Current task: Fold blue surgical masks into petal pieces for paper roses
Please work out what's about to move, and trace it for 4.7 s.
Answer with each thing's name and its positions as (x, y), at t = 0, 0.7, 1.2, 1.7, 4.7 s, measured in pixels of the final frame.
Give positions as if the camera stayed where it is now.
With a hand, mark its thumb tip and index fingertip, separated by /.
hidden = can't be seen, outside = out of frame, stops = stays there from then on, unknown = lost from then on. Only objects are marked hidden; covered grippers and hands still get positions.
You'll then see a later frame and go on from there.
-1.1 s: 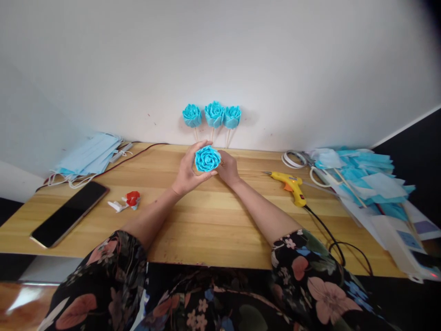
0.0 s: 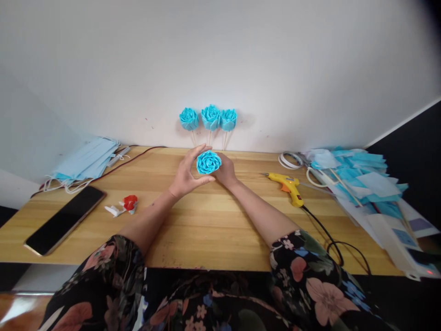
blue mask rose on a stick: (208, 163) (199, 161) (199, 163) (161, 135) (215, 171)
left hand: (214, 182)/(206, 145) (211, 173)/(198, 141) (207, 168)/(204, 162) (182, 148)/(183, 147) (208, 168)/(208, 171)
right hand: (208, 160)/(205, 159) (208, 158)/(205, 159) (205, 162)/(202, 164) (211, 157)/(207, 155) (203, 169)/(202, 172)

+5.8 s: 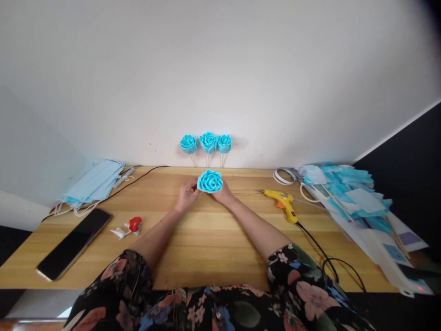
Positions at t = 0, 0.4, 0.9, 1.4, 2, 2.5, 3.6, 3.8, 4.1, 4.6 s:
blue mask rose on a stick: (210, 182) (241, 145) stops
left hand: (205, 186)/(203, 188) (200, 181)/(201, 174) (201, 181)/(204, 182) (199, 179)/(202, 181) stops
right hand: (203, 186)/(203, 187) (227, 165)/(225, 165) (235, 161)/(232, 161) (235, 162)/(234, 163) (236, 162)/(236, 163) (235, 162)/(235, 163) (235, 147)/(248, 130) (238, 147)/(249, 129) (239, 146)/(253, 129) (220, 163)/(217, 156)

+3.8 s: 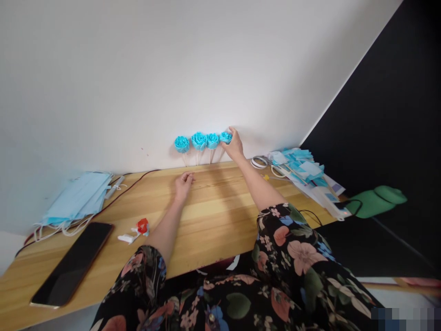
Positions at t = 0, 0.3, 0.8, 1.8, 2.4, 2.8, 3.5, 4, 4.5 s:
left hand: (192, 174)/(193, 174) (191, 174)/(193, 173) (193, 175)/(194, 175) (194, 175)/(195, 176) (196, 168)/(196, 171) (203, 158)/(203, 155) (184, 161)/(186, 161) (185, 149)/(171, 141) (186, 154)/(166, 141)
right hand: (223, 143)/(229, 128) (223, 142)/(232, 127) (210, 158)/(207, 153) (207, 168)/(203, 163) (208, 172)/(205, 178) stops

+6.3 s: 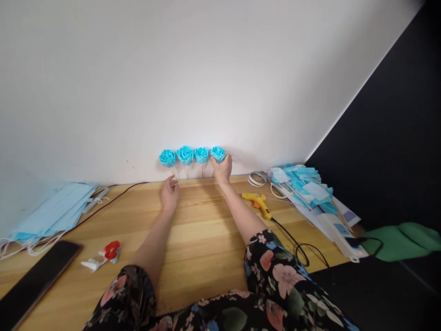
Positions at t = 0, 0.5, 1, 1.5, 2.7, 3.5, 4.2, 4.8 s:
left hand: (175, 185)/(174, 176) (176, 186)/(175, 177) (176, 186)/(179, 179) (177, 186)/(181, 181) stops
right hand: (213, 158)/(220, 153) (223, 164)/(224, 159) (201, 174)/(203, 173) (202, 174)/(203, 176) (206, 173)/(208, 177) (211, 175)/(215, 174) unknown

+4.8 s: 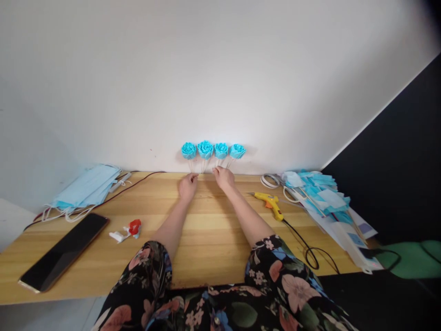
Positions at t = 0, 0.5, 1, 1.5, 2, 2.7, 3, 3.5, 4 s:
left hand: (195, 178)/(198, 175) (195, 178)/(199, 176) (196, 178)/(199, 175) (184, 171)/(184, 166) (192, 157)/(177, 146) (190, 155)/(185, 148) (192, 157)/(177, 145) (190, 161)/(176, 148) (180, 161)/(180, 161)
right hand: (214, 169)/(216, 173) (203, 170)/(204, 171) (202, 169)/(203, 171) (204, 172)/(204, 173) (204, 171)/(203, 173) (205, 171)/(203, 173) (205, 171)/(203, 173) (205, 172)/(203, 173) (205, 167)/(205, 176)

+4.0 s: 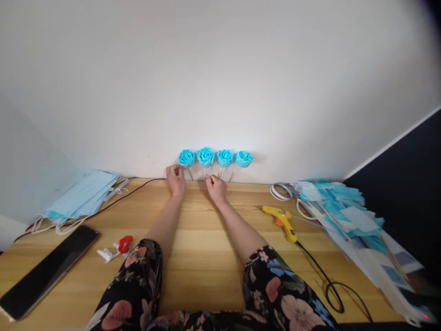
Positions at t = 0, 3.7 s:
pale blue-white mask flower on a stick: (308, 191) (285, 218)
left hand: (180, 168)/(180, 168) (181, 178)/(186, 178)
right hand: (207, 175)/(207, 184) (286, 221)/(278, 214)

